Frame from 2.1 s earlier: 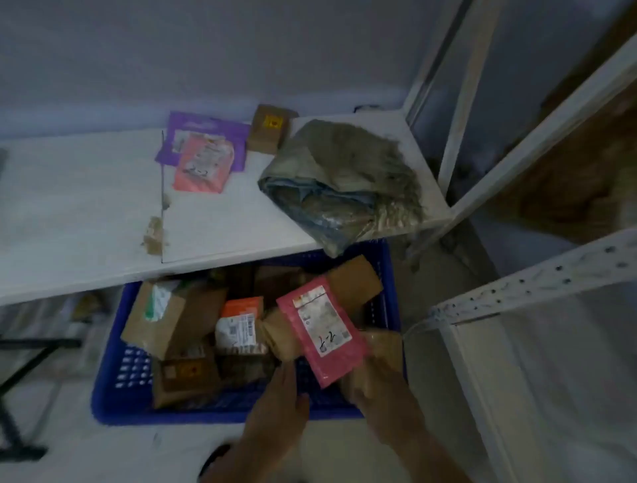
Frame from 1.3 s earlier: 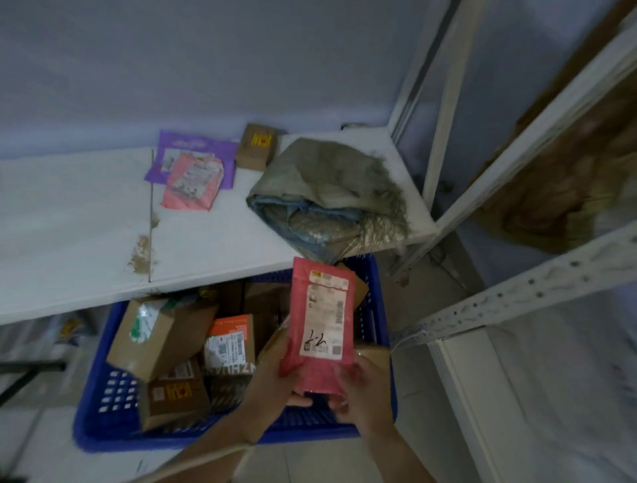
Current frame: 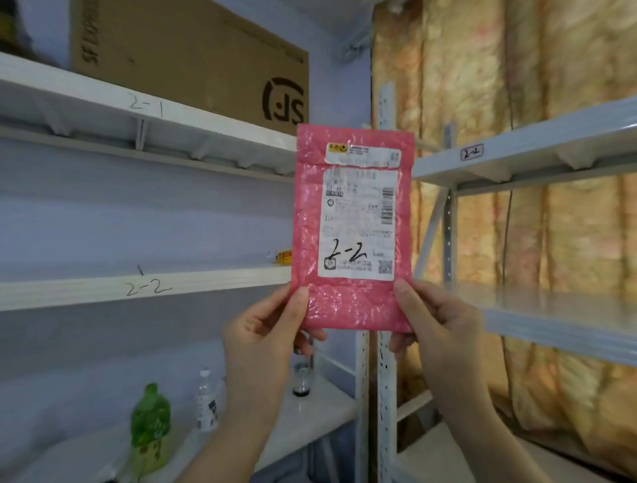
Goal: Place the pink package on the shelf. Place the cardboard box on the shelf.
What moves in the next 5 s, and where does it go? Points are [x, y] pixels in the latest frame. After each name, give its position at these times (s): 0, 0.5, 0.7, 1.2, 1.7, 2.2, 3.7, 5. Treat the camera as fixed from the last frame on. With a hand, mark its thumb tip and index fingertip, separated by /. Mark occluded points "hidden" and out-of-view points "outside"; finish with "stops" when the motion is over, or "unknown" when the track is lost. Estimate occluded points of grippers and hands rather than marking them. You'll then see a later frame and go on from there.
pink bubble mailer marked 2-2: [352, 228] [453, 237] [487, 230] [500, 203] [446, 147] [462, 105] hidden hidden
left hand: [306, 298]/[314, 281] [410, 302]/[406, 282] [442, 294]/[437, 272] [467, 259]/[454, 234] [418, 178]/[410, 155] [444, 135]/[451, 114] [362, 321]/[365, 302] outside
right hand: [399, 284]/[381, 289] [515, 275]/[489, 285] [548, 270]/[524, 290] [540, 250]/[577, 195] [458, 203]/[466, 162] [476, 133]/[476, 113] [375, 304]/[370, 283] outside

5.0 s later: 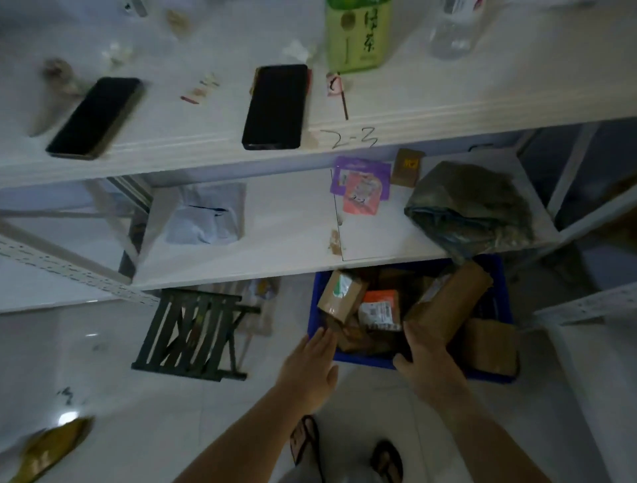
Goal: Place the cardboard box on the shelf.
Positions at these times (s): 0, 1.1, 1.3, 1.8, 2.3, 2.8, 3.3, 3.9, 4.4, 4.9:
cardboard box marked 2-4: [341, 296] [370, 299] [391, 302] [439, 262] [553, 188] hidden hidden hidden hidden hidden
left hand: [339, 361]/[334, 327] [362, 303]/[360, 296] [383, 311]/[387, 303] [425, 273]/[401, 278] [558, 260]/[536, 237] unknown
right hand: [393, 351]/[405, 315] [353, 319]/[380, 319] [374, 322]/[415, 332] [433, 288]/[444, 287] [531, 280]/[554, 254] unknown

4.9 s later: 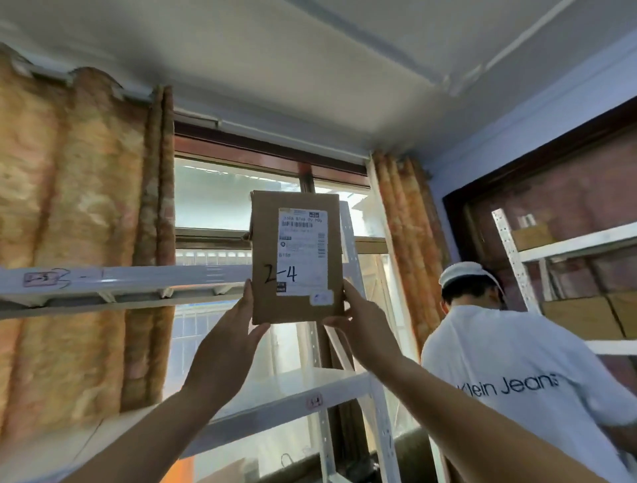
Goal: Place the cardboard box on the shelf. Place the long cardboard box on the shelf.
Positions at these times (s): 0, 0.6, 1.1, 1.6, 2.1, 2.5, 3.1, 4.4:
cardboard box marked 2-4: [297, 257] [303, 220] [318, 221] [322, 239] [326, 240] [326, 242] hidden hidden
left hand: [268, 317]/[250, 270] [284, 256]/[272, 227] [306, 242]/[294, 224] [318, 254]/[309, 249] [318, 255]/[308, 241] [320, 263]/[308, 247] outside/[42, 477] unknown
right hand: [326, 315]/[322, 285] [317, 259]/[324, 234] [328, 248]/[332, 228] [338, 257]/[335, 243] [338, 263]/[338, 254] [332, 268]/[342, 254] outside/[54, 469] unknown

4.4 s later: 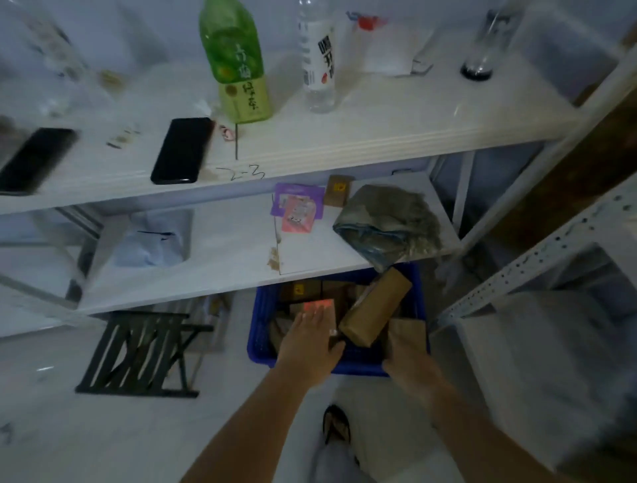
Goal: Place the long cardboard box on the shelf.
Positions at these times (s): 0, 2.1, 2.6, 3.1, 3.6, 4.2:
long cardboard box marked 4-4: [376, 306] [371, 304] [419, 288] [510, 233] hidden hidden
left hand: [343, 336]/[328, 298] [347, 329]/[345, 308] [393, 330]/[389, 294] [446, 330]/[430, 248] unknown
right hand: [381, 360]/[385, 338] [363, 325]/[388, 323] [419, 321]/[438, 315] [497, 334]/[578, 287] unknown

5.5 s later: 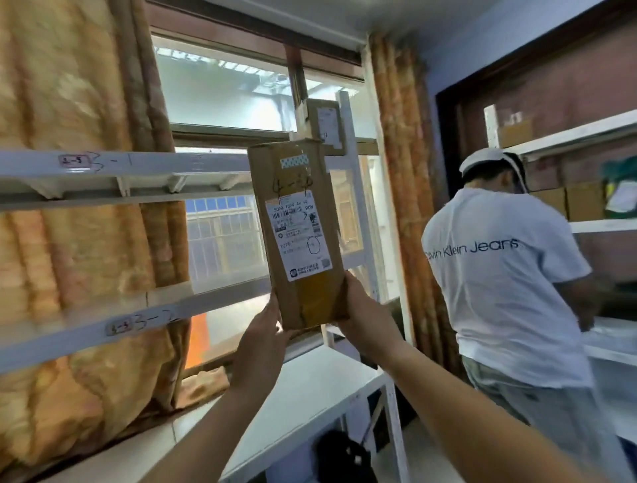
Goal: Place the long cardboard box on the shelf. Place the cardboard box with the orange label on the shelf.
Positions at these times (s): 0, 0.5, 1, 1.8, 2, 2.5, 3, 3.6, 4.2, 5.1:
long cardboard box marked 4-4: [298, 234] [375, 259] [365, 307] [352, 326] [355, 327] [355, 326] [354, 329] hidden hidden hidden
left hand: [291, 327]/[285, 280] [377, 328]/[365, 294] [356, 354]/[350, 335] [352, 384]/[342, 359] [353, 387]/[344, 362] [355, 397]/[345, 371] [309, 411]/[300, 403] unknown
right hand: [322, 303]/[331, 268] [388, 310]/[397, 281] [376, 358]/[382, 330] [367, 369]/[366, 349] [368, 372]/[367, 355] [370, 378]/[372, 357] [341, 397]/[339, 396] outside unknown

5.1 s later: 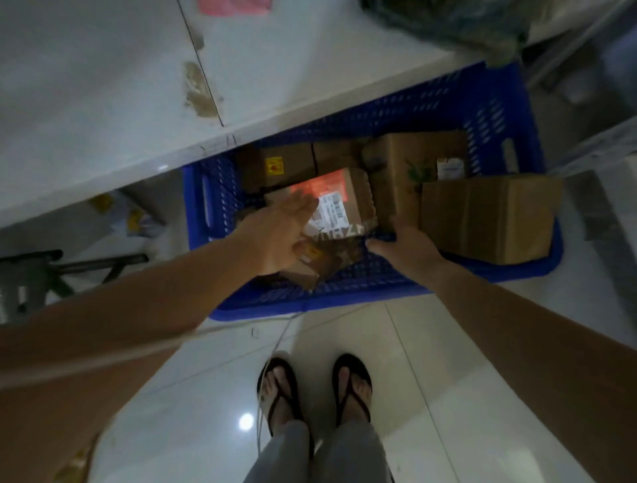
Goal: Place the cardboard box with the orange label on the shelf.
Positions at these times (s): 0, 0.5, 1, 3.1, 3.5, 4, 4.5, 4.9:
cardboard box with orange label: [322, 207] [319, 205] [320, 207] [328, 216] [360, 201] [545, 75] hidden hidden
left hand: [305, 238]/[315, 190] [296, 211]/[294, 197] [303, 212]/[280, 210] [321, 224]/[333, 201] [285, 165]/[284, 168] [404, 71]/[372, 100] unknown
right hand: [362, 239]/[371, 223] [333, 217]/[357, 203] [355, 207]/[360, 201] [347, 203]/[355, 226] [428, 184]/[423, 190] outside/[630, 43] unknown

